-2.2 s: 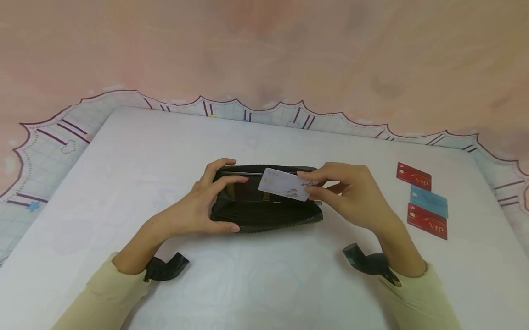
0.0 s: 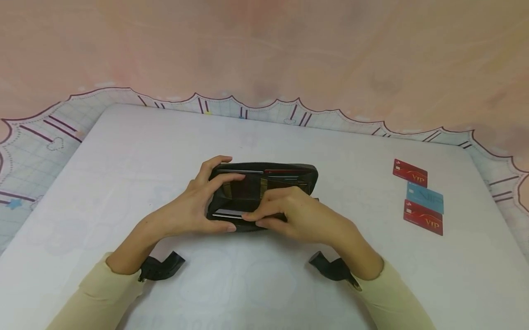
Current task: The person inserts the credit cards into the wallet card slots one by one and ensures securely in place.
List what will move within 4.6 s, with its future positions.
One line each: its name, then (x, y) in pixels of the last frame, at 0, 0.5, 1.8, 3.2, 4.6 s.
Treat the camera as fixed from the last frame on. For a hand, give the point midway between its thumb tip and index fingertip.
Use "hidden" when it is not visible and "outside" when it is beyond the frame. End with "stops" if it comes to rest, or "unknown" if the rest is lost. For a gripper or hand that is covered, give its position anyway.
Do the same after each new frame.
right hand: (245, 222) (248, 223) (242, 216) (297, 191) (439, 226)

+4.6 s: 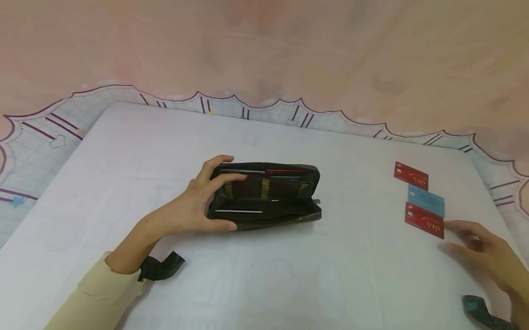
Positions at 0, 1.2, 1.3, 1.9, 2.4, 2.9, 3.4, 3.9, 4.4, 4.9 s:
red VIP card: (424, 220) (424, 218) (424, 219) (424, 218) (424, 220) (424, 220) (421, 224) (425, 227) (426, 226) (413, 200)
right hand: (440, 229) (428, 220) (428, 218) (425, 220) (426, 223) (425, 223) (422, 226) (426, 226) (432, 222) (427, 193)

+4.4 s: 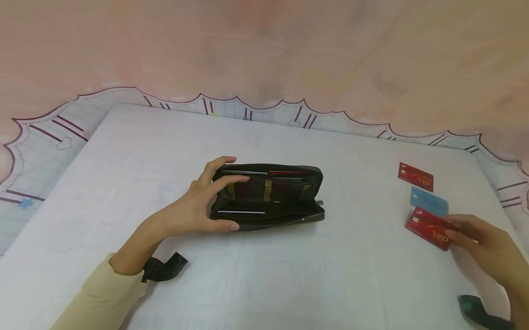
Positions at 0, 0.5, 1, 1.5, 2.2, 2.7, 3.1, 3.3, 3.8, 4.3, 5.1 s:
red VIP card: (431, 228) (417, 201) (380, 186) (338, 178) (301, 185) (289, 199) (289, 204) (289, 207) (289, 213) stops
right hand: (437, 223) (431, 194) (392, 182) (353, 176) (315, 183) (303, 197) (303, 205) (303, 208) (302, 219) (307, 221) (294, 211)

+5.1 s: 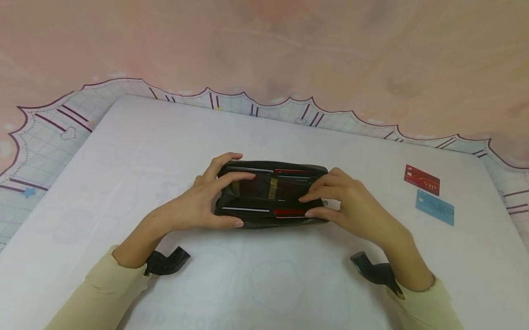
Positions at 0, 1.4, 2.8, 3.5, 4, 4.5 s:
right hand: (300, 211) (326, 196) (441, 204) (437, 205) (436, 204) (442, 205)

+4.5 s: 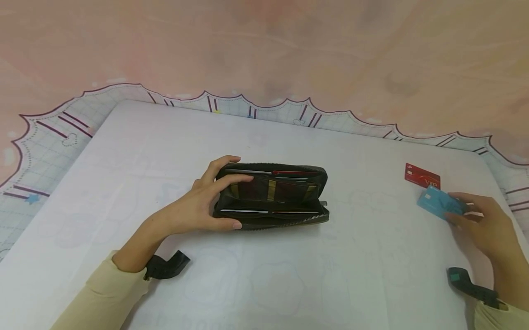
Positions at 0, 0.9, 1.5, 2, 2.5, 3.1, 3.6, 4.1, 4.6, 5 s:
blue card: (441, 204) (447, 198) (429, 178) (395, 169) (364, 167) (318, 179) (280, 195) (265, 210) (247, 214) (244, 218)
right hand: (443, 203) (456, 195) (439, 177) (406, 168) (375, 166) (328, 176) (292, 192) (274, 207) (261, 218) (257, 227)

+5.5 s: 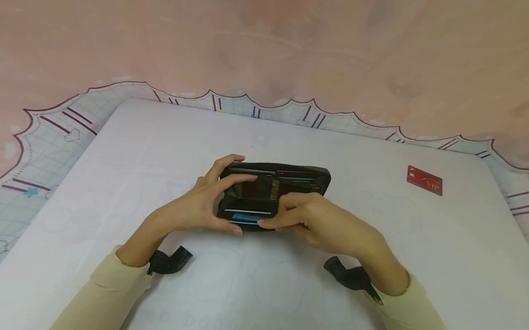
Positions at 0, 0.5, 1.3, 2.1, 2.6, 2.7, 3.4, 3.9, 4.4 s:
blue card: (254, 219) (255, 218) (257, 212) (251, 219) (246, 215) (245, 213) (244, 213) (243, 212) (238, 212)
right hand: (268, 227) (270, 226) (272, 218) (259, 231) (252, 228) (252, 226) (252, 220) (242, 216) (237, 214)

